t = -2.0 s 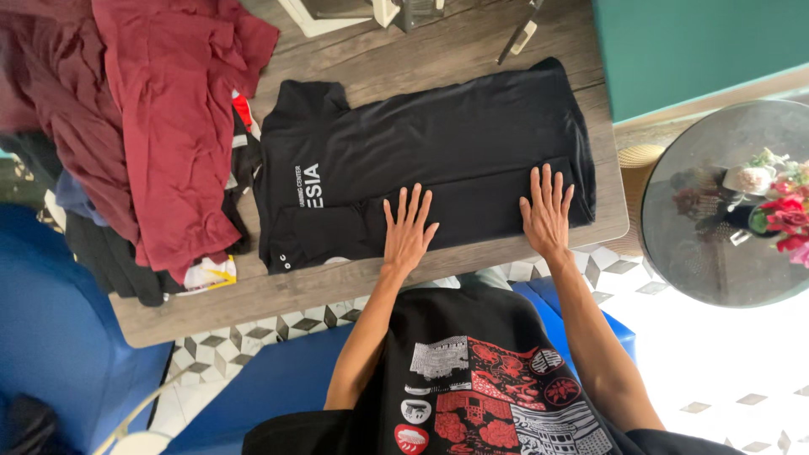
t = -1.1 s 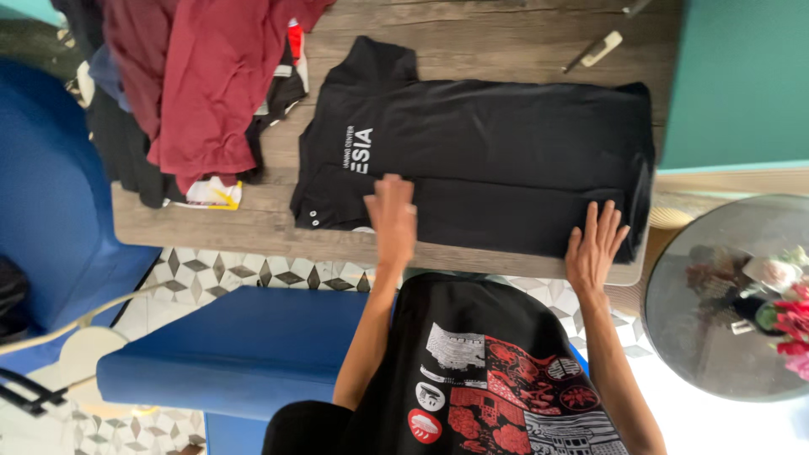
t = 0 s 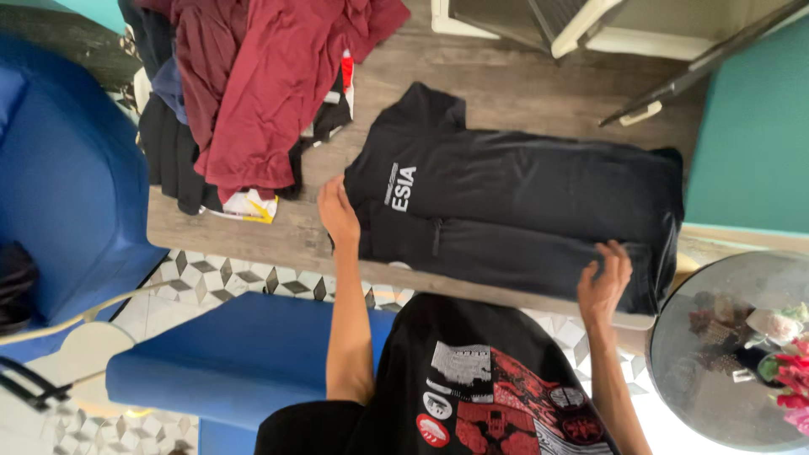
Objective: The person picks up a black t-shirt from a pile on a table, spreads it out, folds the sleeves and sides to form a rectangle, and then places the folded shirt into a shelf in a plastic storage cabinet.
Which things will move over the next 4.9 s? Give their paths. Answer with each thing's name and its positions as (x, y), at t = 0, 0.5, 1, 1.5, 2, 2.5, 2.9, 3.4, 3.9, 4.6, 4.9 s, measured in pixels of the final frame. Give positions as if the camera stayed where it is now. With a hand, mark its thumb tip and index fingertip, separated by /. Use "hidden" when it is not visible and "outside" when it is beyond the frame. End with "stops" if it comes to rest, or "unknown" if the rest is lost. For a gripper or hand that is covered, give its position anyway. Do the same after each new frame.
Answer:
black t-shirt with white lettering: (512, 212) (512, 212) (512, 212) (500, 211) (505, 211) (504, 201) (503, 222) (500, 232) (504, 234) (491, 233) (474, 232)
left hand: (340, 186)/(341, 176) (341, 156)/(336, 154) (394, 84)/(394, 65) (409, 95)/(405, 87) (419, 104)/(420, 82) (425, 89)/(427, 70) (395, 191)/(402, 178) (393, 239)/(399, 230) (403, 260)/(401, 246) (378, 257)/(375, 243) (352, 251)/(359, 242)
right hand: (592, 265)/(598, 246) (543, 233)/(546, 212) (633, 177)/(643, 153) (640, 161)/(652, 150) (640, 171)/(648, 152) (646, 168)/(658, 152) (646, 231)/(652, 220) (642, 258)/(647, 246) (639, 274)/(638, 253) (408, 233)/(396, 196) (404, 240)/(397, 226)

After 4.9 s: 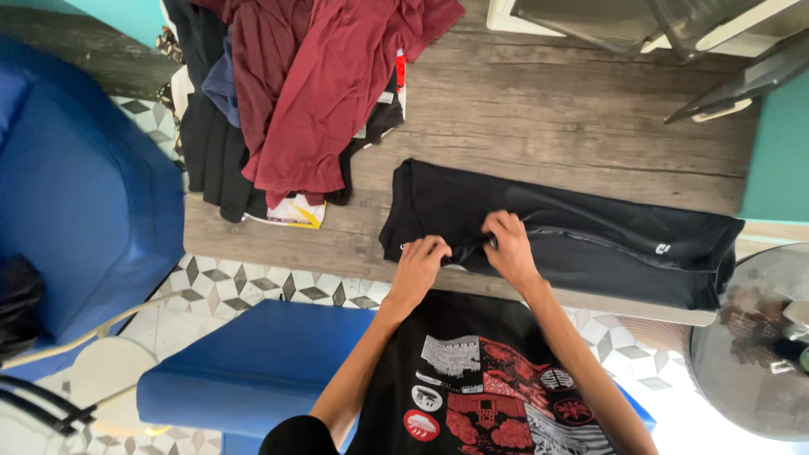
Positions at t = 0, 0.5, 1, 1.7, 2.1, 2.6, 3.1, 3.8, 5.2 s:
left hand: (438, 259)/(449, 250) (394, 164)/(396, 147) (397, 157)/(400, 146) (411, 175)/(410, 168) (447, 267)/(442, 246) (439, 263)/(441, 256) (438, 222)/(417, 187) (423, 197)/(417, 177) (443, 224)/(445, 194)
right hand: (491, 247)/(487, 233) (440, 251)/(447, 227) (438, 251)/(432, 233) (458, 245)/(464, 233) (487, 239)/(502, 246) (491, 252)/(496, 238) (485, 213)/(494, 206) (510, 194)/(515, 200) (499, 206)/(489, 184)

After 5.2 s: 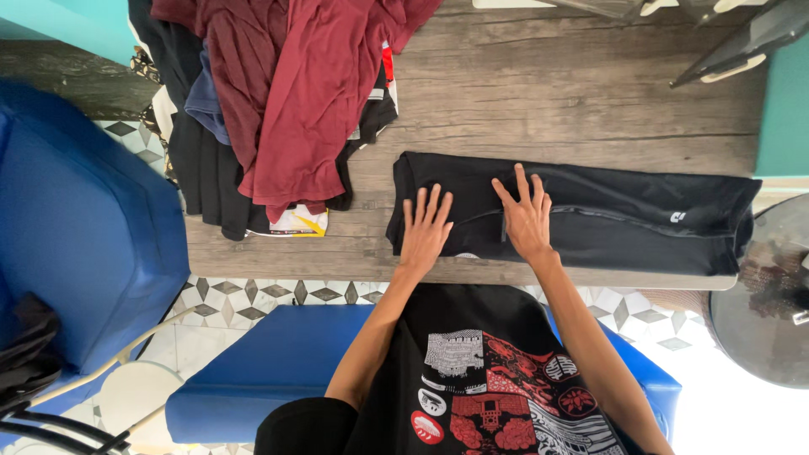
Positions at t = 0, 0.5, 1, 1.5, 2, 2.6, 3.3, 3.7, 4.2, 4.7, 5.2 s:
black t-shirt with white lettering: (569, 215) (569, 215) (569, 215) (569, 215) (569, 215) (569, 215) (569, 215) (569, 215) (569, 215) (569, 215) (553, 207)
left hand: (451, 226)/(451, 196) (476, 253)/(484, 235) (430, 195)/(431, 188) (414, 143)/(406, 145) (406, 140)/(397, 135) (555, 202)/(566, 187) (555, 189)/(554, 173) (510, 182)/(483, 158) (509, 182)/(480, 158) (626, 226)/(628, 193) (663, 255)/(677, 219)
right hand: (506, 203)/(495, 181) (518, 214)/(521, 186) (529, 233)/(529, 211) (532, 235)/(532, 214) (585, 238)/(591, 221) (708, 221)/(699, 232) (764, 217)/(767, 206) (703, 201)/(728, 175) (720, 207)/(745, 183) (726, 211)/(747, 191) (718, 226)/(746, 232)

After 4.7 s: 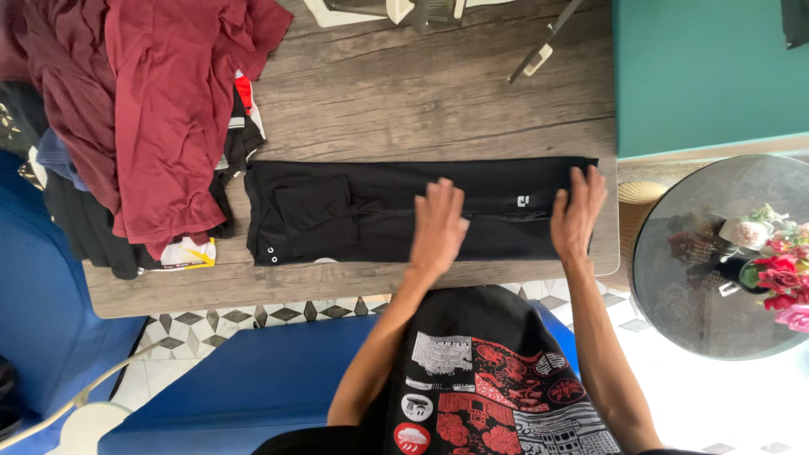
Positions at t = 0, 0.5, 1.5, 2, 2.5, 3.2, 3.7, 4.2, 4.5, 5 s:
black t-shirt with white lettering: (421, 211) (418, 208) (377, 212) (374, 215) (378, 215) stops
left hand: (465, 222)/(458, 189) (516, 244)/(519, 206) (441, 201)/(454, 192) (460, 229)/(436, 197) (468, 238)/(439, 191) (456, 218)/(441, 187) (476, 203)/(458, 169) (478, 224)/(466, 189) (479, 219)/(465, 183) (464, 202)/(450, 174)
right hand: (563, 190)/(578, 167) (574, 204)/(607, 205) (479, 222)/(498, 187) (509, 222)/(516, 199) (509, 263)/(511, 229) (532, 202)/(529, 197) (508, 163)/(517, 157) (490, 217)/(507, 186) (495, 215)/(515, 183) (511, 202)/(527, 186)

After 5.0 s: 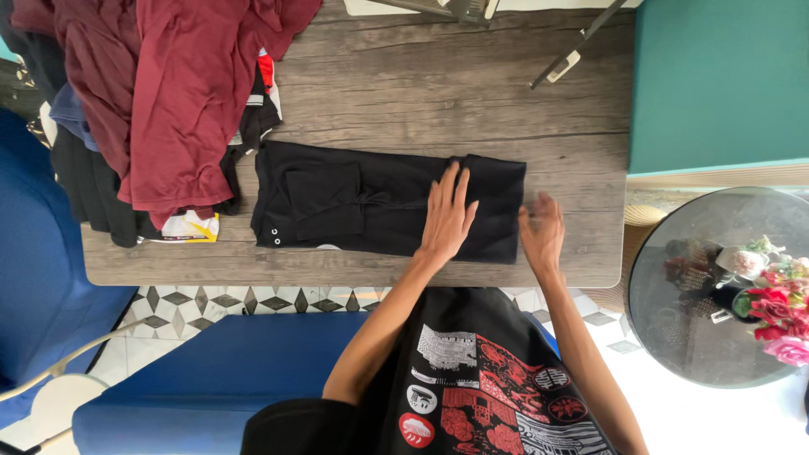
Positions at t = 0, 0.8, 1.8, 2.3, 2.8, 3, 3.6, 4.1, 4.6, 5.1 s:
black t-shirt with white lettering: (389, 202) (442, 214) (409, 212) (405, 212) (406, 208) (406, 210) (410, 210) stops
left hand: (476, 203)/(465, 174) (514, 225)/(510, 210) (450, 236)/(442, 201) (444, 261)/(425, 210) (441, 251)/(427, 214) (447, 196)/(443, 174) (454, 172)/(447, 173) (456, 191)/(454, 179) (437, 268)/(446, 265) (447, 273)/(455, 264)
right hand: (522, 210)/(539, 196) (563, 225)/(572, 200) (507, 229)/(513, 208) (513, 213)/(515, 195) (499, 204)/(503, 185) (504, 196)/(514, 173) (500, 179)/(508, 181) (504, 197)/(512, 184) (483, 282)/(476, 272) (486, 261)/(482, 254)

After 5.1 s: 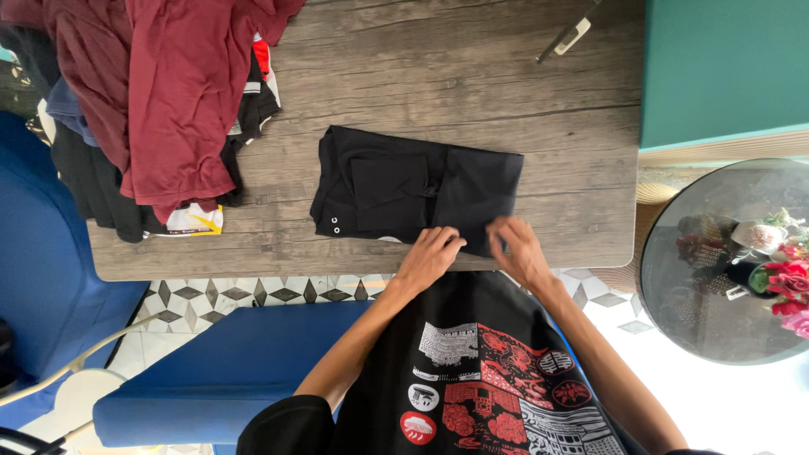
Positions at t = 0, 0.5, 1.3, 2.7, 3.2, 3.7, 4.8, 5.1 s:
black t-shirt with white lettering: (416, 192) (416, 192) (410, 191) (404, 192) (404, 192) (412, 192) (438, 190) (442, 190)
left hand: (454, 252)/(461, 242) (434, 233)/(424, 223) (464, 207)/(464, 184) (422, 212)/(407, 181) (382, 206)/(360, 180) (460, 211)/(444, 187) (432, 192)/(425, 173) (423, 185)/(409, 161)
right hand: (492, 237)/(488, 230) (453, 157)/(449, 141) (503, 172)/(501, 152) (459, 223)/(458, 192) (416, 217)/(407, 184) (503, 205)/(517, 202) (448, 209)/(458, 195) (470, 209)/(478, 192)

